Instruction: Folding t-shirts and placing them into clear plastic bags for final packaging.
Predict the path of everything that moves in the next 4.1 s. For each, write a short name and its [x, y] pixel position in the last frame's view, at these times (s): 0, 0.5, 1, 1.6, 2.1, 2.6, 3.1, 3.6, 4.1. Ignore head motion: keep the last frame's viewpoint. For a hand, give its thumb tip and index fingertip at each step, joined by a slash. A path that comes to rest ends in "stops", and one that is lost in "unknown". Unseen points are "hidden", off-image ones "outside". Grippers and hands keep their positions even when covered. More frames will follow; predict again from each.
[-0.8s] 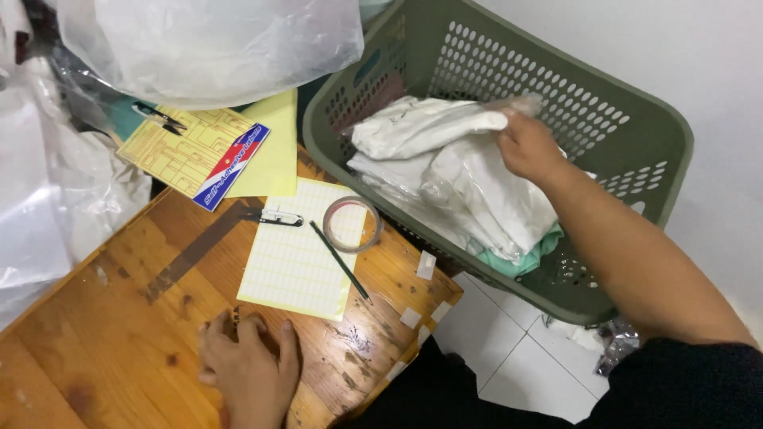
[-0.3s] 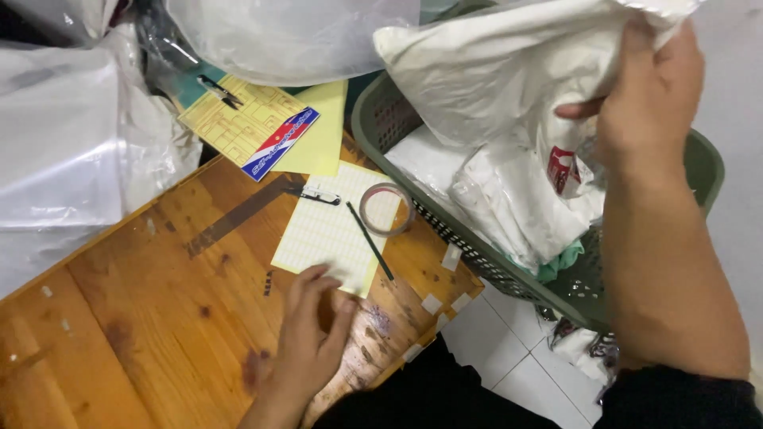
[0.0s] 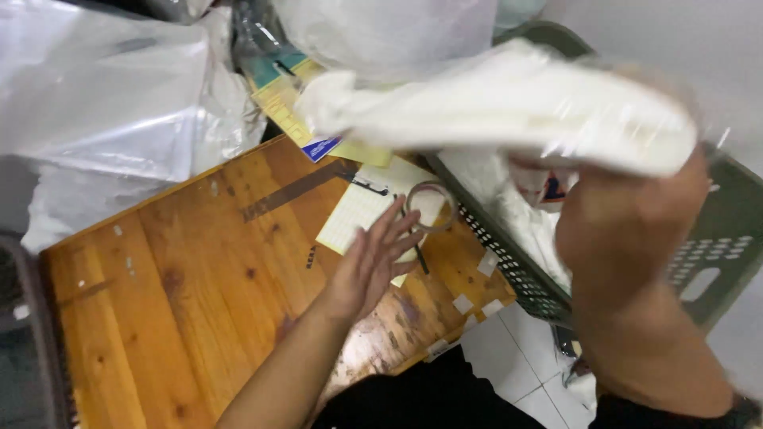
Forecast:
white t-shirt with orange and navy logo: [501, 117] [200, 294] [208, 307] [195, 308] [236, 334] [228, 354] [216, 369] stops
clear plastic bag with handwritten label: [507, 114] [204, 306] [208, 321] [186, 321] [190, 311] [130, 305] [160, 304] [98, 264] [445, 141]
left hand: [352, 233]/[399, 202] [81, 291]/[120, 265] [61, 313]/[76, 306] [41, 317]/[76, 302] [20, 313]/[52, 287] outside [73, 360]/[88, 355] outside [114, 272]/[115, 259]
right hand: [580, 157]/[586, 105] [278, 417]/[244, 393] [331, 297]/[302, 289] [268, 358]/[254, 333] [326, 389]/[299, 378] [322, 421]/[304, 391] [207, 235]/[214, 233] [191, 153]/[206, 141] [567, 165]/[570, 148]

